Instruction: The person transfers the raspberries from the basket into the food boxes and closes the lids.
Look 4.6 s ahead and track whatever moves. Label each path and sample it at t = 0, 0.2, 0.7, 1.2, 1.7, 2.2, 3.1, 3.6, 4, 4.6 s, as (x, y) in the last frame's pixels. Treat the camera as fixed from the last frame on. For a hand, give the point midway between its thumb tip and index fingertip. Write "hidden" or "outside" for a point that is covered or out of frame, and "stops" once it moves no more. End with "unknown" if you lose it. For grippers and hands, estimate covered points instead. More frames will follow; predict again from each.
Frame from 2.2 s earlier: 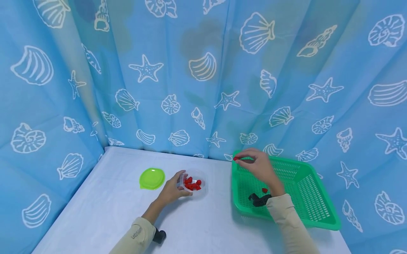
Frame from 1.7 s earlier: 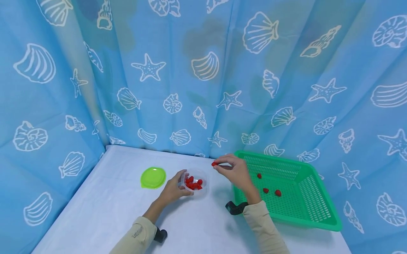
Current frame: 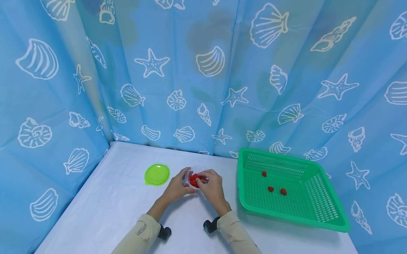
red raspberry: (284, 191) (284, 191) (284, 191) (284, 191) (284, 191) (284, 191) (283, 191) (280, 183) (273, 168) (244, 160)
right hand: (200, 175) (199, 175) (204, 172) (246, 157) (278, 163) (282, 180) (282, 188) (279, 179) (271, 166) (245, 158)

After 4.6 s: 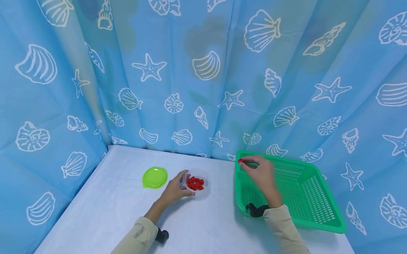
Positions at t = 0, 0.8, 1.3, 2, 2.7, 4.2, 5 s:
red raspberry: (240, 162) (202, 170) (198, 177) (194, 178) hidden hidden hidden
right hand: (242, 160) (204, 167) (200, 174) (196, 175) (238, 150) (267, 188) (264, 181)

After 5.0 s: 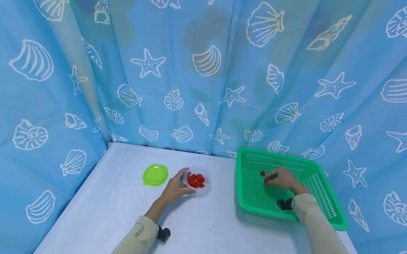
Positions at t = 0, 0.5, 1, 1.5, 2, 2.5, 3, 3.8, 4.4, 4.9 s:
red raspberry: (266, 182) (255, 167) (241, 155) (218, 157) (202, 171) (200, 177) (198, 177) (197, 178) hidden hidden
right hand: (266, 178) (255, 165) (242, 154) (220, 155) (204, 167) (201, 173) (199, 173) (197, 174) (233, 149) (260, 158)

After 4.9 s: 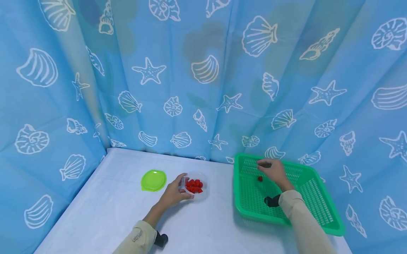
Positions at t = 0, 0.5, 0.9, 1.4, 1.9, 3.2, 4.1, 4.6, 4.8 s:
red raspberry: (260, 179) (260, 179) (260, 178) (259, 178) (259, 180) (235, 155) (201, 172) (198, 181) (197, 182)
right hand: (258, 163) (262, 172) (260, 175) (260, 175) (259, 177) (235, 154) (202, 169) (199, 178) (198, 179)

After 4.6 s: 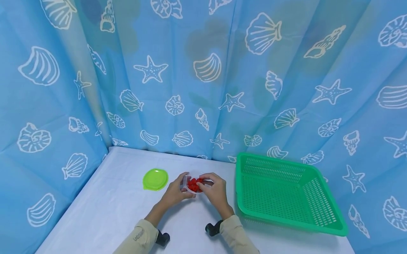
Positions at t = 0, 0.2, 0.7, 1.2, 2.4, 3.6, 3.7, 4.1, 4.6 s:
lime green plastic lid: (155, 179) (155, 179) (155, 179) (155, 179) (156, 179) (155, 181) (154, 180) (154, 171) (181, 180)
left hand: (196, 181) (196, 181) (196, 181) (195, 180) (146, 171) (148, 178) (147, 178) (149, 169) (174, 169)
right hand: (201, 177) (199, 178) (198, 177) (199, 175) (166, 181) (168, 178) (169, 177) (170, 166) (193, 165)

